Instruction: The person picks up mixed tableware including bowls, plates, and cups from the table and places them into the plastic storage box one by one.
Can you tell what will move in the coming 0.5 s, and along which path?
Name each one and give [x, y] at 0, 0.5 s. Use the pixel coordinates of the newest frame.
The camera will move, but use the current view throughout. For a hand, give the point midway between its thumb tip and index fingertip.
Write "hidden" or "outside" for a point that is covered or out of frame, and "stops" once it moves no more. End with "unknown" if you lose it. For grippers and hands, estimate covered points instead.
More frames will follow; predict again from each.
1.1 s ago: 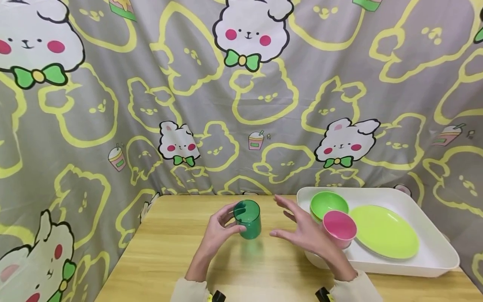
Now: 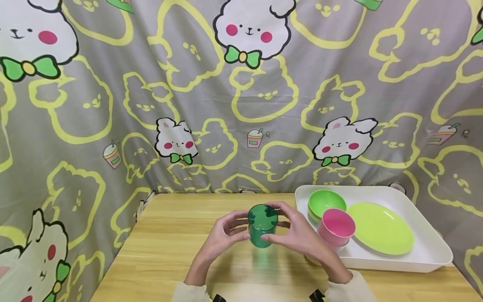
translucent dark green cup: [263, 226] [322, 203]
left hand: [251, 226] [239, 221]
right hand: [264, 222] [326, 199]

